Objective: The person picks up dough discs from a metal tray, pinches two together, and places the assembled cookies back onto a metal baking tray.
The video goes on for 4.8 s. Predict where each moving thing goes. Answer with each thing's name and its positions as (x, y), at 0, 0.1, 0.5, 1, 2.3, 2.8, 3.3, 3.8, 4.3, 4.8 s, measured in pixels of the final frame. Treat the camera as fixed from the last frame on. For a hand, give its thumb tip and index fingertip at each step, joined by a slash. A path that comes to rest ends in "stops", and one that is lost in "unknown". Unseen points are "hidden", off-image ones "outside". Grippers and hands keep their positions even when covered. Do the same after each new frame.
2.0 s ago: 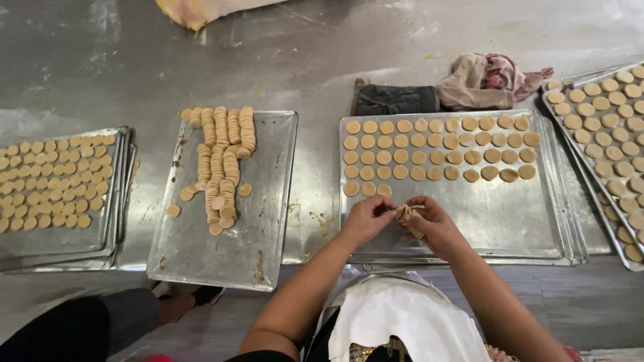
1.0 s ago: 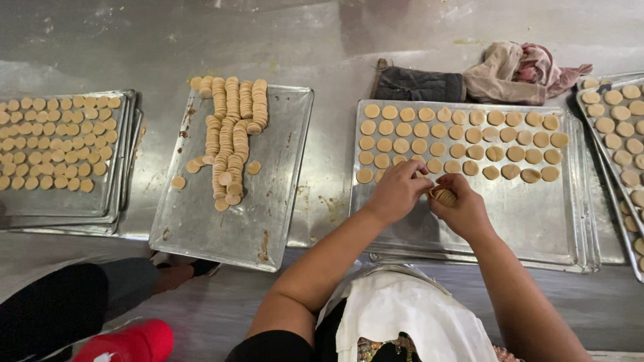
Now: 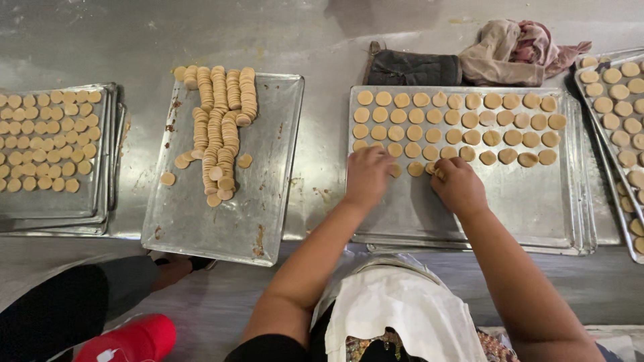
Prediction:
small stack of dough discs: (439, 174) (437, 173) (442, 177) (455, 175) (484, 177) (485, 181) (488, 178) (490, 175) (495, 178) (500, 181)
left hand: (386, 169)/(389, 159) (409, 166)/(413, 160) (412, 162)/(412, 157) (425, 170)/(427, 167) (453, 179)/(454, 173) (461, 183)/(460, 181) (451, 168)/(460, 152) (463, 176)/(470, 163) (475, 178)/(488, 162) (476, 189)/(488, 161)
right hand: (434, 176)/(437, 166) (432, 178)/(435, 169) (433, 176)/(437, 172) (445, 175)/(449, 172) (471, 177)/(481, 173) (473, 185)/(484, 173) (459, 168)/(464, 163) (486, 177)/(488, 168) (488, 178)/(490, 169) (491, 182)/(497, 176)

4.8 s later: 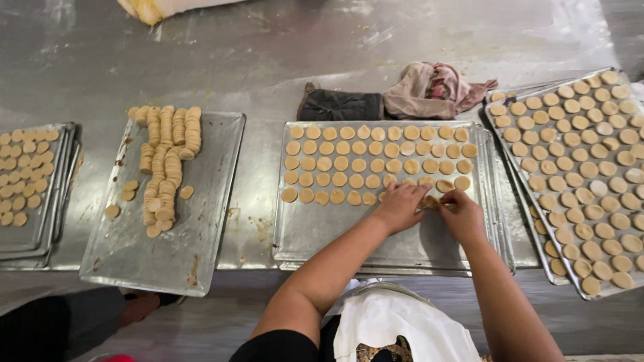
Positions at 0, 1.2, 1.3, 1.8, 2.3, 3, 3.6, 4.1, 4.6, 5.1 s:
small stack of dough discs: (446, 204) (463, 210) (465, 207) (485, 199) (421, 211) (313, 222) (299, 218) (316, 214) hidden hidden
left hand: (423, 213)/(430, 185) (432, 208)/(433, 205) (433, 208)/(432, 205) (438, 208)/(435, 203) (392, 228)/(391, 208) (279, 214)/(280, 207) (285, 218)/(286, 212) (295, 223)/(295, 213) (194, 167)/(198, 158) (188, 159)/(192, 152)
right hand: (438, 205)/(443, 199) (454, 208)/(463, 204) (457, 205)/(465, 201) (479, 198)/(485, 195) (419, 209)/(415, 203) (313, 226)/(312, 212) (301, 220)/(299, 211) (318, 213)/(324, 207) (324, 229)/(338, 214) (308, 236)/(320, 218)

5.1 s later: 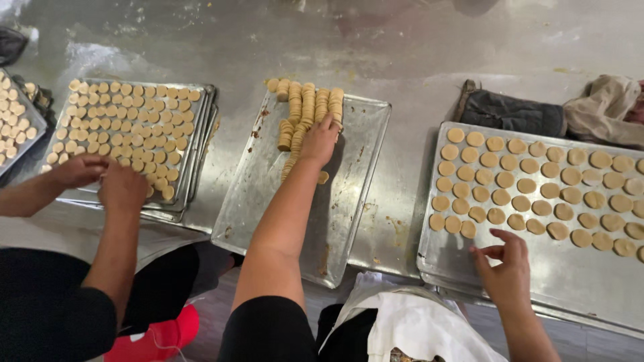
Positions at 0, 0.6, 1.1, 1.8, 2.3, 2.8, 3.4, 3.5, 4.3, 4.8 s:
small stack of dough discs: (334, 124) (440, 205) (491, 240) (507, 241) (509, 239) (513, 241) (531, 243) (535, 244) (566, 261) (562, 257)
left hand: (334, 134)/(337, 126) (442, 220)/(438, 189) (461, 229)/(463, 219) (476, 222)/(478, 218) (478, 235)/(481, 230) (502, 240)/(520, 225) (526, 242)/(546, 222) (533, 247)/(551, 225) (545, 259)/(561, 239) (553, 261)/(574, 241)
right hand: (474, 249)/(494, 232) (437, 210)/(439, 191) (485, 241)/(487, 230) (512, 243)/(510, 233) (513, 242)/(515, 232) (524, 247)/(525, 235) (540, 245)/(544, 242) (538, 247)/(542, 243) (570, 262)/(573, 253) (576, 261)/(577, 255)

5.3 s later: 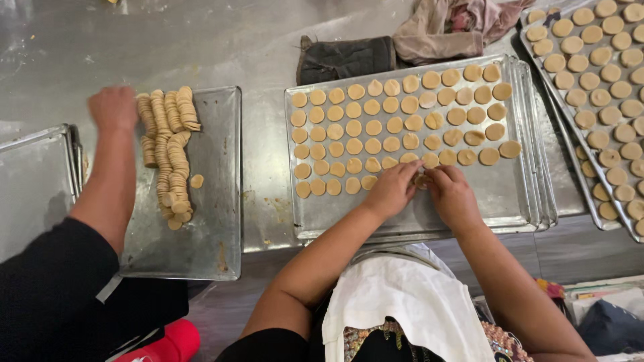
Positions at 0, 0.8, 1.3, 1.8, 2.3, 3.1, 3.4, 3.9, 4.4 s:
small stack of dough discs: (423, 181) (426, 175) (435, 176) hidden hidden hidden hidden hidden hidden
small stack of dough discs: (188, 115) (188, 115) (188, 115) (188, 115) (184, 115) (371, 195) (456, 204) (511, 197) (512, 171)
left hand: (415, 186)/(423, 162) (417, 181)/(420, 160) (424, 183)/(428, 169) (268, 148)/(271, 136) (207, 128)/(200, 114) (375, 204)/(367, 177) (437, 209)/(451, 185) (478, 197)/(476, 184) (472, 167)/(469, 163)
right hand: (430, 183)/(428, 172) (434, 174)/(437, 170) (446, 181)/(445, 178) (453, 185)/(460, 176) (399, 199)/(404, 187) (371, 194)/(379, 174) (449, 200)/(449, 187) (490, 190)/(489, 184) (488, 171)/(497, 162)

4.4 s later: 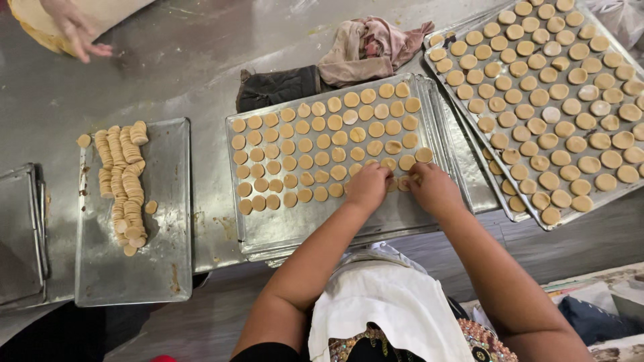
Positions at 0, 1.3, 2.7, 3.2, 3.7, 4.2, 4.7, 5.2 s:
small stack of dough discs: (412, 181) (435, 178) (268, 224) (262, 227) (257, 227) (283, 222) (296, 221) (288, 219)
left hand: (393, 180)/(391, 176) (418, 183)/(422, 170) (253, 229)/(250, 220) (267, 231)/(268, 223) (265, 229)/(268, 217) (280, 230)/(278, 211) (288, 230)/(288, 214) (296, 226)/(297, 206)
right hand: (406, 182)/(414, 174) (436, 184)/(440, 173) (278, 227)/(279, 217) (278, 226)/(276, 216) (276, 225)/(279, 220) (296, 218)/(302, 211) (310, 219)/(313, 204) (311, 223)/(308, 214)

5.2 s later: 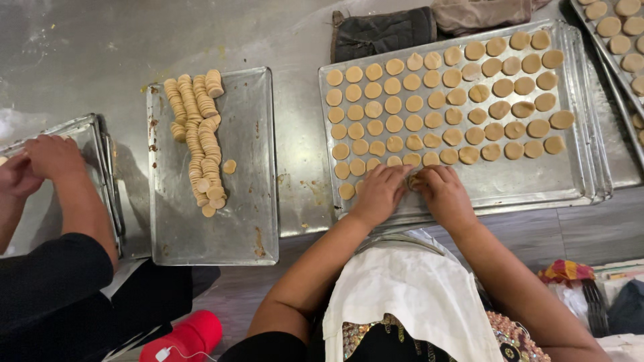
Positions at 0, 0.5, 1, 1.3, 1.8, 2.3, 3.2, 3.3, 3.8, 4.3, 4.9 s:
small stack of dough discs: (415, 182) (436, 183) (436, 179) (447, 176) hidden hidden hidden hidden hidden hidden hidden
small stack of dough discs: (214, 82) (214, 82) (214, 82) (214, 82) (214, 82) (217, 75) (400, 179) (421, 179) (548, 185) (546, 167) (563, 166)
left hand: (405, 191)/(413, 168) (414, 192)/(423, 166) (430, 190)/(438, 166) (432, 186)/(440, 163) (302, 140)/(303, 123) (224, 82)/(228, 65) (400, 192)/(400, 160) (412, 189)/(417, 162) (487, 173)/(493, 165) (494, 166)/(498, 163) (517, 180)/(519, 163)
right hand: (419, 188)/(418, 178) (437, 184)/(441, 176) (442, 180)/(447, 173) (451, 174)/(457, 167) (453, 175)/(467, 166) (467, 204)/(484, 193) (403, 170)/(404, 156) (422, 171)/(422, 161) (516, 181)/(520, 176) (521, 167)/(523, 160) (540, 169)/(538, 156)

